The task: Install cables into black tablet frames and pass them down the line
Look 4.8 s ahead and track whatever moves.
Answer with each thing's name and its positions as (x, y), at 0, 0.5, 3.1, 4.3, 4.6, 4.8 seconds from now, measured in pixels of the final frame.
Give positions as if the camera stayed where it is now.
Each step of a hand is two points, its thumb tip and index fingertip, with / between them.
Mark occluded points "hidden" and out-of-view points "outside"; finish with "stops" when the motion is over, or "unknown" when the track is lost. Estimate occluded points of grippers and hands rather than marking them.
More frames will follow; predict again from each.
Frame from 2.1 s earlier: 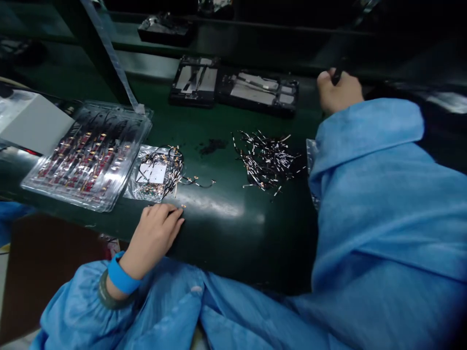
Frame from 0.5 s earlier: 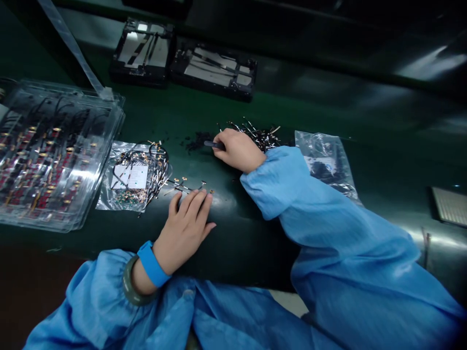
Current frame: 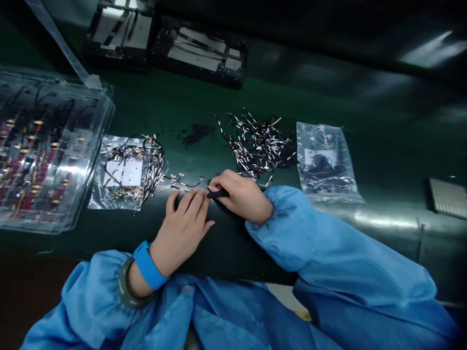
black tweezers: (217, 193) (214, 217) (212, 160) (189, 192) (192, 200) (189, 208)
left hand: (210, 218)/(209, 198) (210, 219)/(210, 196) (137, 216)/(138, 197) (184, 211)/(185, 199) (184, 211)/(185, 195) (185, 211)/(186, 193)
right hand: (213, 190)/(211, 191) (218, 201)/(206, 191) (204, 166)/(204, 164) (184, 180)/(186, 181) (193, 188)/(183, 178) (194, 191)/(184, 180)

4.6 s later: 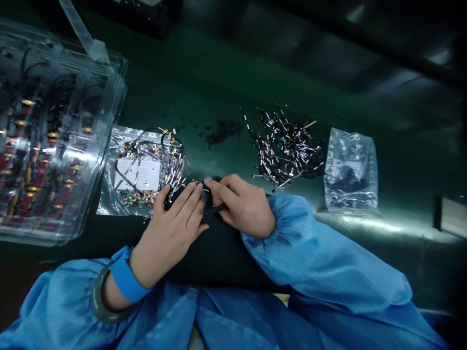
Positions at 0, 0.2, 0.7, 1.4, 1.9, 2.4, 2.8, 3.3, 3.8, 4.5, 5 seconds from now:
black tweezers: (215, 209) (211, 218) (229, 188) (204, 194) (202, 191) (205, 208) (199, 218) (192, 227) (203, 220) (213, 193) (217, 212)
left hand: (205, 221)/(205, 201) (206, 220)/(207, 199) (205, 220)/(205, 201) (203, 221)/(204, 201) (202, 222)/(205, 201) (201, 222)/(204, 211) (201, 227)/(202, 217) (203, 230)/(207, 208) (206, 234)/(202, 212) (204, 233)/(206, 201) (193, 207)/(201, 183)
right hand: (217, 195)/(204, 182) (218, 199)/(204, 184) (218, 175)/(209, 168) (198, 186)/(196, 185) (195, 182)/(195, 182) (211, 194)/(196, 181) (207, 202)/(195, 184) (204, 215)/(194, 184) (212, 214)/(197, 183) (206, 188)/(195, 178) (211, 209)/(204, 190)

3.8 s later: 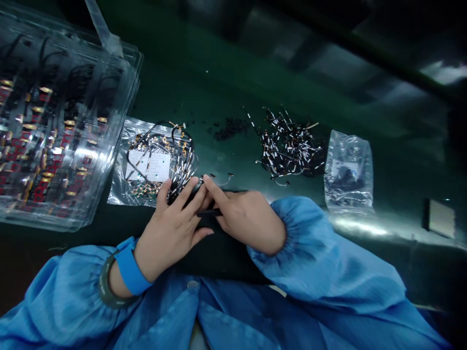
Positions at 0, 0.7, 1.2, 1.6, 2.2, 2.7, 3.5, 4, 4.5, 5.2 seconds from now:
black tweezers: (209, 213) (221, 186) (223, 206) (273, 211) hidden hidden (354, 170) (349, 178) hidden outside
pile of short black cables: (290, 146) (290, 146) (290, 146) (290, 146) (282, 148) (294, 153) (330, 164) (330, 164) (330, 164) (309, 153)
clear bag of small black parts: (349, 171) (349, 171) (349, 171) (349, 171) (349, 171) (349, 171) (356, 170) (384, 184) (394, 187) (394, 187)
short black cable: (218, 184) (214, 187) (210, 189) (254, 180) hidden hidden hidden hidden hidden hidden
left hand: (213, 226)/(208, 206) (211, 225)/(213, 195) (201, 199)/(209, 176) (194, 190)/(202, 170) (272, 195)/(284, 139) (288, 182)/(303, 135) unknown
right hand: (218, 207)/(204, 177) (215, 181)/(203, 171) (218, 202)/(210, 184) (273, 199)/(264, 189) (290, 128)/(292, 112) (313, 137)/(308, 127) (362, 167)/(354, 160) (361, 178)/(346, 166) unknown

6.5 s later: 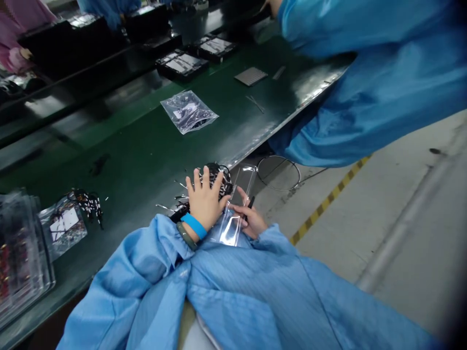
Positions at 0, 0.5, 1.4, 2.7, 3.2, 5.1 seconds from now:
black tweezers: (250, 205) (267, 211) (282, 213) hidden (189, 145) (229, 121)
pile of short black cables: (207, 190) (235, 200) (250, 206) (237, 144) (105, 170) (147, 128)
clear plastic tray: (228, 209) (234, 207) (248, 207) (224, 136) (78, 166) (142, 116)
black tablet frame: (181, 65) (181, 65) (181, 65) (181, 65) (181, 65) (125, 80)
left hand: (229, 197)/(222, 174) (251, 214)/(247, 190) (234, 195)/(232, 182) (158, 182)/(166, 175) (89, 202)/(80, 199) (128, 86)/(128, 90)
right hand: (234, 207)/(235, 189) (250, 213)/(246, 197) (266, 206)/(261, 210) (249, 149)/(264, 150) (172, 146)/(173, 150) (232, 110)/(224, 120)

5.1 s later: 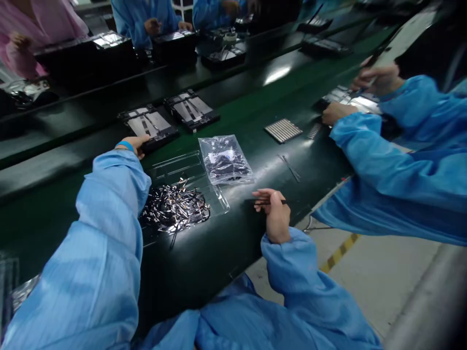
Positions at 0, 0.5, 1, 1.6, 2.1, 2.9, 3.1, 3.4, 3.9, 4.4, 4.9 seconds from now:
black tweezers: (266, 200) (260, 201) (203, 220) (266, 192) (251, 186) (257, 185) (260, 187) (258, 186) (233, 214) (186, 242) (177, 238)
black tablet frame: (148, 124) (126, 135) (152, 217) (178, 301) (190, 294) stops
left hand: (150, 126)/(148, 128) (71, 143)/(90, 140) unknown
right hand: (274, 192)/(258, 193) (243, 198)/(241, 198) (207, 212)/(197, 215) (259, 184)/(246, 192) (241, 187)/(243, 183) (242, 185)/(244, 183) (245, 186)/(247, 185) (245, 186)/(246, 186) (219, 217)/(223, 213) (175, 246)/(181, 245) (156, 253)/(169, 243)

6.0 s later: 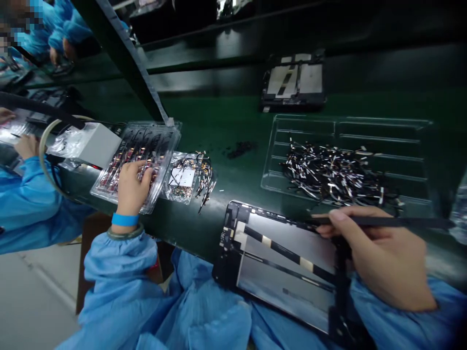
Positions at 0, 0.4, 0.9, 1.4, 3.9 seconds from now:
black tweezers: (376, 222) (382, 224) (338, 265) (298, 246) (296, 248)
black tablet frame: (285, 272) (285, 272) (285, 272) (285, 272) (276, 254)
small circuit strip with black cable: hidden (145, 154) (214, 169) (280, 206) hidden
left hand: (151, 171)/(147, 164) (151, 159)/(149, 157) (217, 182)/(217, 186) (263, 216)/(266, 220) unknown
right hand: (323, 210)/(329, 216) (332, 213)/(331, 218) (306, 235)/(292, 221) (294, 221)/(280, 219) (310, 240)/(302, 226)

